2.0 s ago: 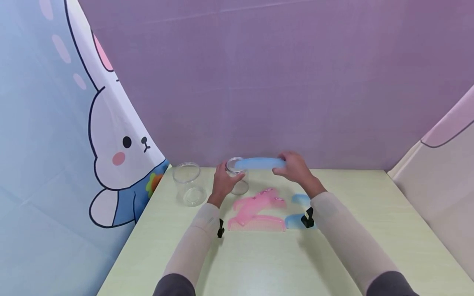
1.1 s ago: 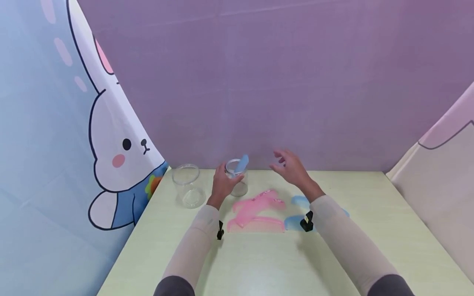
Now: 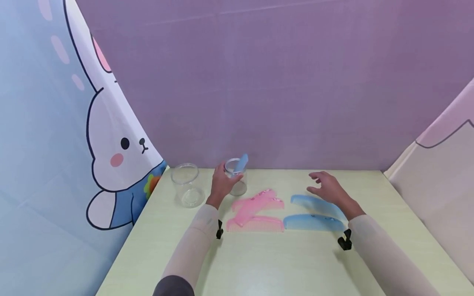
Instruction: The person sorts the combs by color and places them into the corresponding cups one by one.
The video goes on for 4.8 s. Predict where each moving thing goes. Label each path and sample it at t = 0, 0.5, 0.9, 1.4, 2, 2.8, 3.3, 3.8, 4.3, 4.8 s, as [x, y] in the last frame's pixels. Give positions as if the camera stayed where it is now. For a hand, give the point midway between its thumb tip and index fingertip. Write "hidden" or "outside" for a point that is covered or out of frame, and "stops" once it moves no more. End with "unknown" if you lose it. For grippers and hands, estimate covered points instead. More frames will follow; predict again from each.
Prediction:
blue comb: [317, 203] [317, 203] [318, 203] [318, 203] [317, 203] [309, 190] [290, 174] [276, 165] [267, 164] [260, 161]
right hand: [307, 182] [321, 197] [331, 208] [332, 211] [332, 211] [323, 196] [303, 181] [290, 171] [283, 168] [273, 159]

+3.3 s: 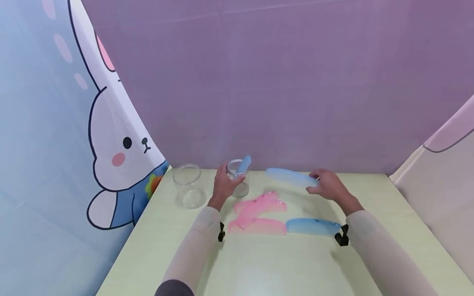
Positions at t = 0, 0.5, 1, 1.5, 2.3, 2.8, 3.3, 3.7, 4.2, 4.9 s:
blue comb: [293, 177] [279, 167] [269, 165] [262, 162] [251, 160] [241, 169] stops
right hand: [307, 183] [293, 173] [286, 170] [276, 160] [257, 152] [254, 155] [270, 166] [285, 175] [303, 189] [323, 211]

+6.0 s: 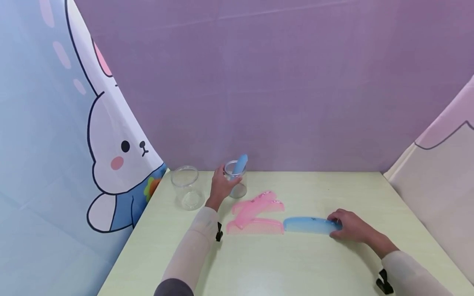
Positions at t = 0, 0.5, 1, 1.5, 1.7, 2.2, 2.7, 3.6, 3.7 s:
blue comb: [314, 225] [312, 226] [312, 224] [305, 213] [301, 207] [294, 193] [283, 177] [264, 167] [262, 167]
right hand: [327, 230] [328, 230] [329, 228] [324, 217] [322, 211] [314, 196] [301, 183] [284, 171] [282, 170]

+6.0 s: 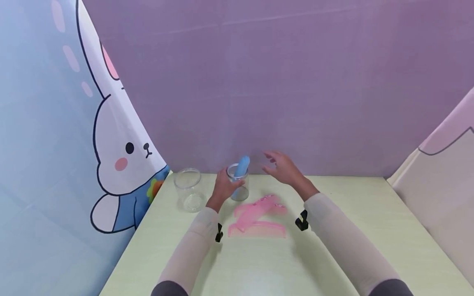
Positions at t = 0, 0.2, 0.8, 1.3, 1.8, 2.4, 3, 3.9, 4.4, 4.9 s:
pink comb: [256, 212] [256, 212] [256, 212] [256, 212] [256, 212] [255, 212] [256, 212] [256, 204] [253, 192] [248, 181]
left hand: [234, 174] [232, 171] [200, 163] [185, 178] stops
right hand: [262, 161] [266, 163] [272, 188] [269, 200] [269, 203] [270, 206] [269, 209] [271, 203] [267, 192] [263, 183]

